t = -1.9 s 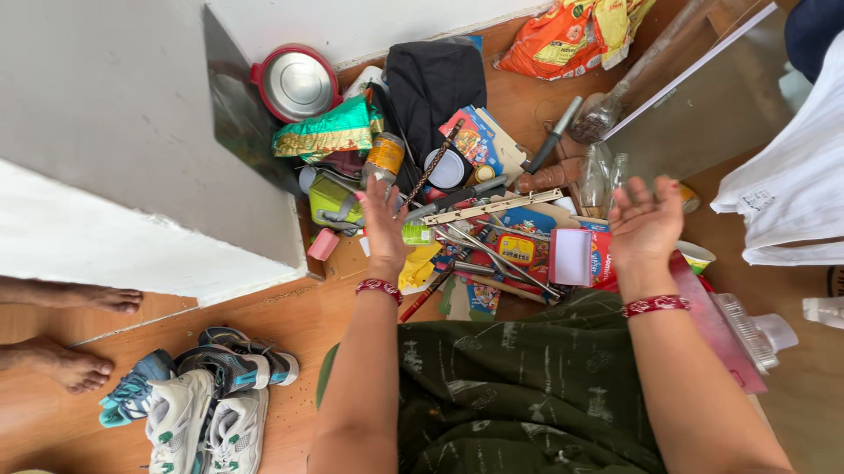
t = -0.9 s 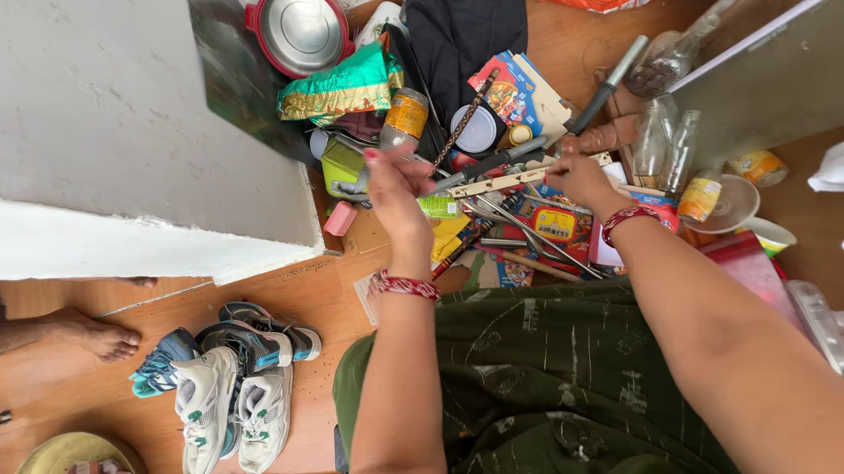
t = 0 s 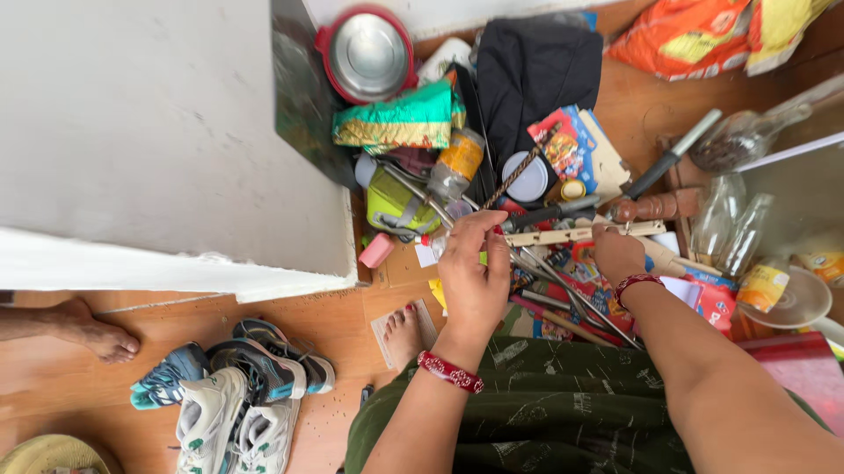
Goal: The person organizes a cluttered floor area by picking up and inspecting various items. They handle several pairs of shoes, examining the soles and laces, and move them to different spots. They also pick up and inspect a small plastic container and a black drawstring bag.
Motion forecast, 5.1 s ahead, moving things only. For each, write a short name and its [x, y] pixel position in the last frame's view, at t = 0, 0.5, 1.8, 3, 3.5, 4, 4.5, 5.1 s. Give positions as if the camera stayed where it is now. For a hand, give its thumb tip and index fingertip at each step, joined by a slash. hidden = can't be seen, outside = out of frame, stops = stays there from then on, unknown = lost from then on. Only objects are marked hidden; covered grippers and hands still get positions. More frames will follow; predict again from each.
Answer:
red plastic lid with yellow label: [594, 275] [585, 258] [671, 166] [497, 189] [520, 195] [574, 209] [536, 211] [529, 208]
small clear plastic container: hidden [603, 254] [686, 182] [714, 202] [676, 200] [715, 192] [668, 187] [711, 209]
left hand: [496, 235]/[500, 216] [580, 218]/[566, 175] [475, 211]/[439, 173] [456, 193]/[473, 207] [476, 190]/[490, 200] [532, 199]/[534, 205] [504, 190]/[497, 190] [510, 208]/[509, 184]
right hand: [589, 253]/[598, 240] [584, 286]/[607, 231] [681, 190]/[707, 165] [723, 204]/[662, 179] [731, 186]/[677, 165] [650, 231]/[709, 181] [717, 179]/[664, 167] [613, 238]/[674, 177]

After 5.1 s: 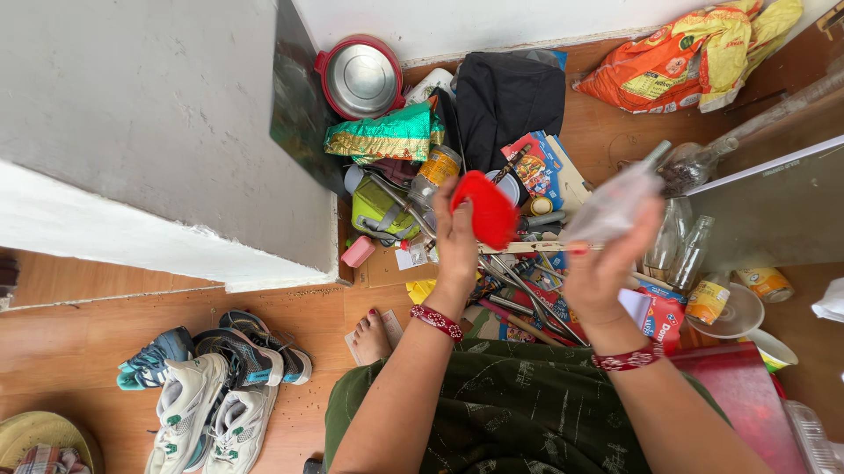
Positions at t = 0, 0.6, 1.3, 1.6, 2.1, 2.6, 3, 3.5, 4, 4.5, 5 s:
red plastic lid with yellow label: [485, 209] [484, 207] [504, 213] [537, 219] [533, 226] [521, 218] [516, 211] [530, 211] [512, 204] [439, 171] [531, 219]
small clear plastic container: [613, 207] [560, 198] [522, 215] [500, 230] [498, 222] [501, 228] [470, 215] [491, 216] [477, 214] [465, 197] [498, 218]
left hand: [465, 207]/[466, 187] [449, 203]/[459, 185] [475, 206]/[493, 189] [466, 206]/[508, 205] [456, 199]/[505, 198] [474, 209]/[507, 200] [428, 203]/[481, 192] [447, 204]/[493, 193] [453, 210]/[481, 190] [495, 220]/[443, 175] [480, 206]/[498, 199]
right hand: [539, 230]/[585, 180] [555, 204]/[565, 174] [549, 210]/[527, 226] [519, 226]/[517, 238] [523, 227]/[531, 225] [497, 252]/[505, 201] [467, 273]/[479, 243] [479, 270]/[491, 216] [469, 265]/[484, 223] [532, 217]/[551, 204] [549, 215]/[547, 198]

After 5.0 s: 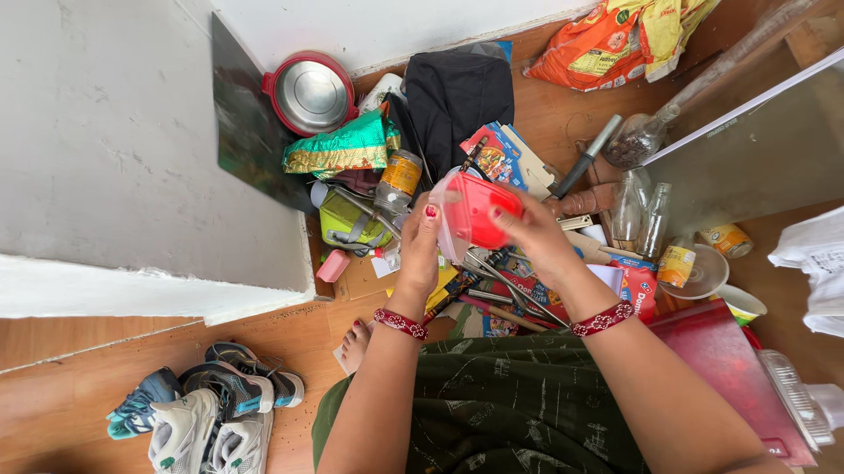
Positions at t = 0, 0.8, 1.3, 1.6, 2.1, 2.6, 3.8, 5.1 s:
red plastic lid with yellow label: [487, 212] [452, 213] [477, 205] [480, 203] [474, 214] [460, 202] [455, 196] [464, 207]
small clear plastic container: [452, 216] [446, 225] [475, 211] [480, 208] [473, 219] [459, 205] hidden [462, 228]
left hand: [431, 207]/[452, 197] [428, 196]/[451, 203] [455, 197]/[449, 178] [464, 203]/[461, 189] [466, 216]/[459, 193] [442, 204]/[434, 184] [439, 220]/[441, 204] [466, 234]/[458, 204]
right hand: [504, 205]/[503, 189] [457, 256]/[453, 198] [493, 218]/[489, 196] [500, 213]/[500, 184] [520, 195]/[514, 185] [535, 189]/[569, 139] [522, 190]/[525, 171] [487, 217]/[478, 204]

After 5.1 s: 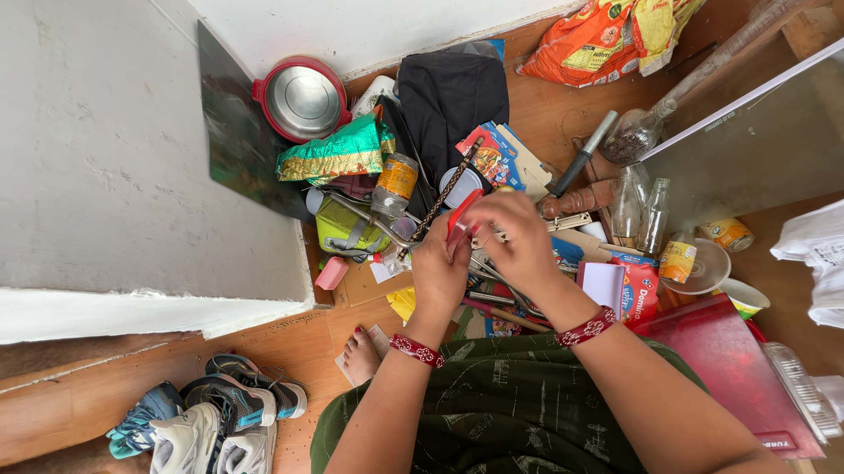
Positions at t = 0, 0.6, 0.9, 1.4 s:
red plastic lid with yellow label: [462, 213] [465, 212] [469, 213] [478, 207]
small clear plastic container: [460, 234] [468, 223] [471, 218] [478, 211]
left hand: [465, 240]/[455, 209] [468, 234]/[458, 206] [467, 222]/[454, 201] [472, 220]/[442, 189]
right hand: [485, 223]/[476, 210] [507, 228]/[490, 206] [521, 192]/[517, 184] [492, 217]/[490, 204]

